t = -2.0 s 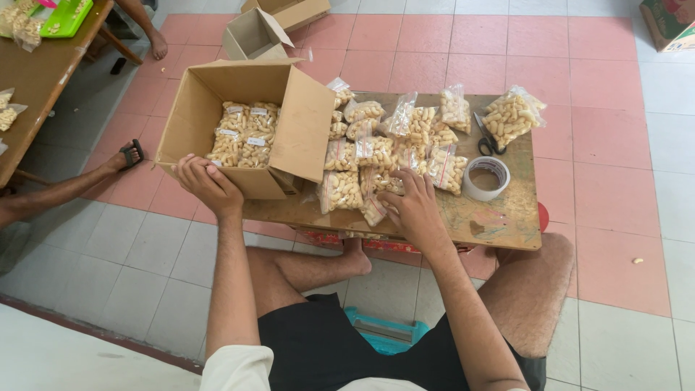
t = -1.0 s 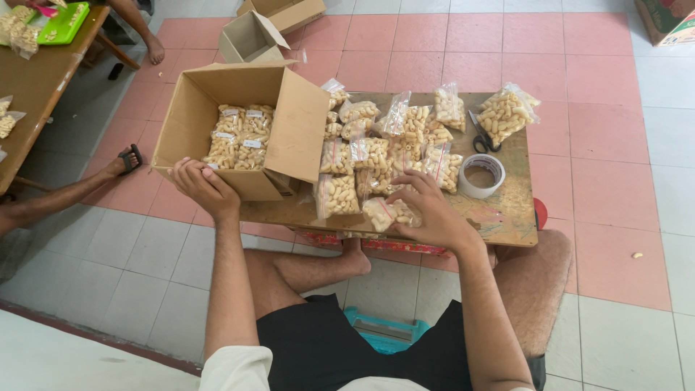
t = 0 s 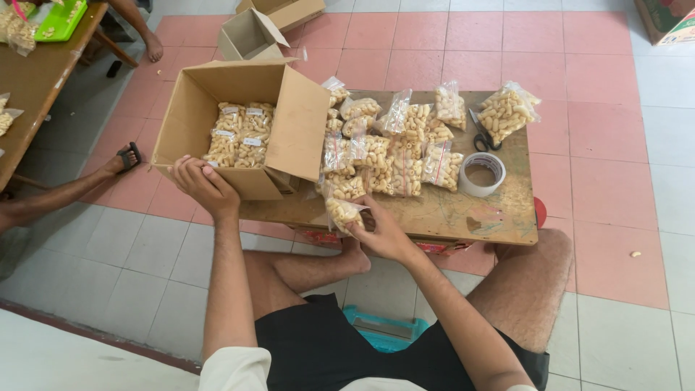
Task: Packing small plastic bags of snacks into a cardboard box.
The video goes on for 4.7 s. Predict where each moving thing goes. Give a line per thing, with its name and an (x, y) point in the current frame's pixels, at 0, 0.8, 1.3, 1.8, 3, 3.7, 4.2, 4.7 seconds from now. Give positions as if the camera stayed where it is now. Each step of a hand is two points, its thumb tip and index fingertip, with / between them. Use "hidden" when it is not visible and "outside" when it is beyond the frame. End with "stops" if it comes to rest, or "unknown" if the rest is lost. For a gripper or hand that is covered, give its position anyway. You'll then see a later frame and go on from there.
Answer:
small clear zip bag of snacks: (346, 214) (387, 180) (397, 180) (405, 173) (415, 174) (411, 184) (414, 185) (415, 188)
left hand: (204, 168)/(208, 169) (201, 167)/(207, 168) (201, 166)/(205, 168) (200, 166)/(204, 167) (409, 185)/(400, 172) (408, 194)/(400, 188) (408, 189)/(403, 188) (397, 187)/(396, 192)
right hand: (343, 229)/(345, 210) (394, 189)/(406, 163) (401, 188)/(414, 160) (415, 182)/(427, 156) (424, 185)/(420, 169) (406, 191)/(410, 181) (407, 190)/(410, 185) (416, 186)/(412, 188)

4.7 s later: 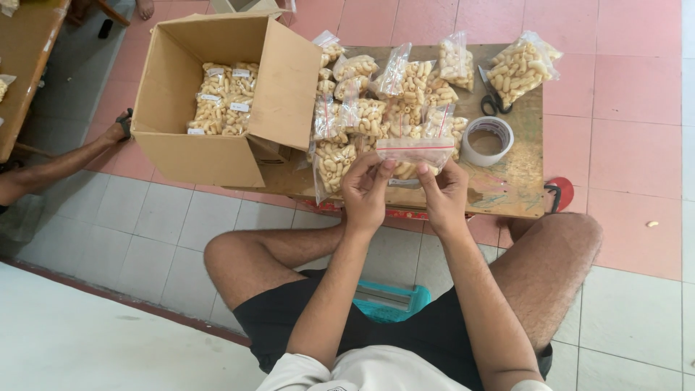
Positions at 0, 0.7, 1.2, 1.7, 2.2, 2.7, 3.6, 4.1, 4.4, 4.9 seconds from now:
left hand: (393, 160)/(392, 165) (407, 162)/(401, 161) (395, 159)/(388, 164) (399, 164)/(395, 164) (403, 168)/(396, 159) (409, 171)/(398, 157) (396, 167)/(391, 158) (396, 167)/(391, 160) (400, 168)/(393, 159) (402, 166)/(399, 160)

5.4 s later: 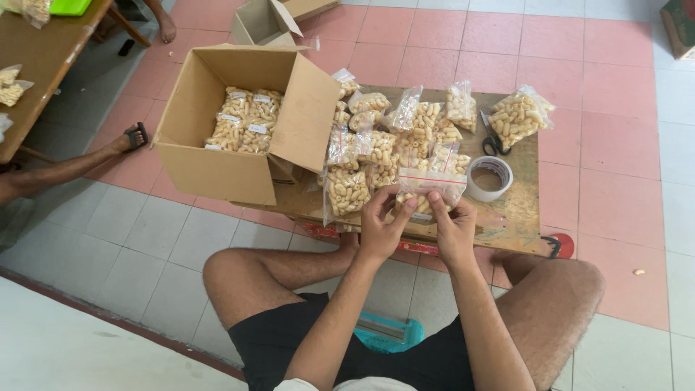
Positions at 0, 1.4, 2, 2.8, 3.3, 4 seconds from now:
small clear zip bag of snacks: (428, 193) (414, 192) stops
left hand: (419, 201)/(410, 194) (401, 193)/(397, 186) stops
right hand: (430, 190)/(424, 203) (404, 212)/(411, 183) (405, 211)/(417, 181) (398, 217)/(418, 180) stops

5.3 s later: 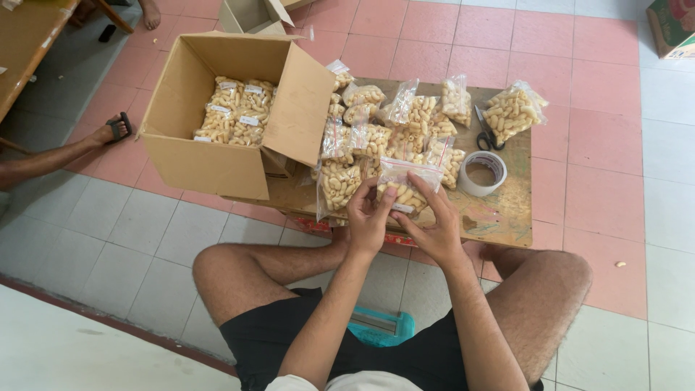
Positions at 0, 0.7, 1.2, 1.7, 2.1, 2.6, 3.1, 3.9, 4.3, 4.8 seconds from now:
left hand: (396, 188)/(393, 182) (396, 188)/(392, 184) (395, 188)/(391, 184) (394, 189)/(390, 184) (393, 190)/(389, 186) (389, 190)/(382, 187) (389, 192)/(380, 188) (388, 187)/(370, 184) (386, 186)/(363, 167) (386, 186)/(377, 169)
right hand: (393, 213)/(410, 174) (392, 213)/(409, 174) (391, 213)/(407, 174) (391, 214)/(406, 176) (388, 215)/(402, 176) (385, 214)/(397, 184) (384, 217)/(394, 183) (388, 216)/(406, 181) stops

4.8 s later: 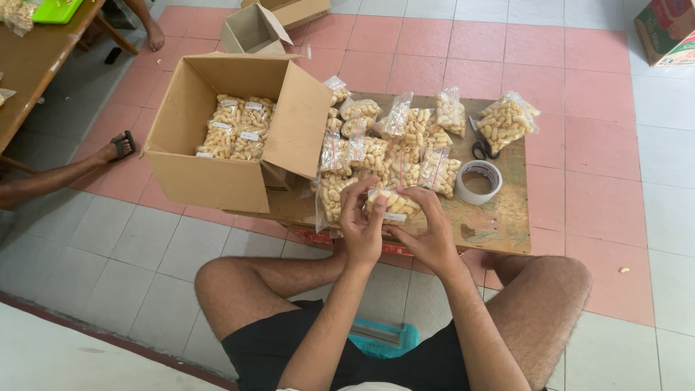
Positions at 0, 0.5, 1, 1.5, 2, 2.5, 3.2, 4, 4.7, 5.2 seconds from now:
small clear zip bag of snacks: (393, 203) (401, 202) (388, 201) (216, 89) (286, 108) (275, 110) (275, 111) (273, 111) (268, 105) (268, 105)
small clear zip bag of snacks: (331, 197) (331, 197) (331, 197) (331, 197) (331, 197) (331, 197) (331, 197) (331, 197) (347, 207) (350, 208)
left hand: (382, 196)/(373, 179) (397, 211)/(382, 182) (374, 218)/(360, 187) (215, 100)/(201, 87) (272, 109)/(263, 106) (269, 107)/(261, 107) (268, 108)/(256, 106) (265, 107)/(253, 106) (288, 168)/(284, 176) (338, 224)/(344, 218)
right hand: (385, 226)/(399, 191) (391, 221)/(415, 180) (383, 221)/(416, 177) (378, 210)/(385, 188) (372, 207)/(375, 190) (390, 200)/(387, 192) (402, 193)/(397, 189) (386, 198)/(381, 191) (347, 230)/(346, 206) (355, 232)/(356, 206)

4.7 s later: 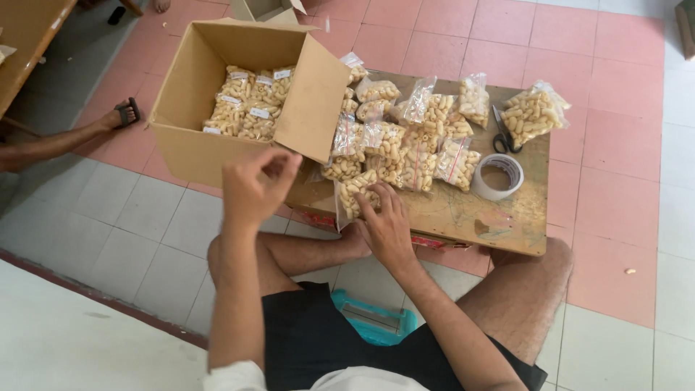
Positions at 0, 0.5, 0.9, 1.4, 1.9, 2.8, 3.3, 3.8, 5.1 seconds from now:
small clear zip bag of snacks: (357, 195) (361, 197) (364, 194) (377, 199) (385, 203) stops
left hand: (301, 153)/(296, 161) (348, 213)/(354, 207) (351, 198)/(345, 195) (363, 194)/(362, 192) (376, 204)/(369, 194) (375, 202)/(372, 199) (375, 202)/(373, 199) (375, 202)/(373, 199) (368, 199)/(373, 209)
right hand: (355, 218)/(357, 194) (363, 221)/(367, 195) (373, 213)/(372, 192) (395, 208)/(386, 185) (393, 199)/(382, 202) (396, 200)/(383, 202) (395, 200)/(383, 203) (394, 201)/(384, 203) (408, 197)/(391, 213)

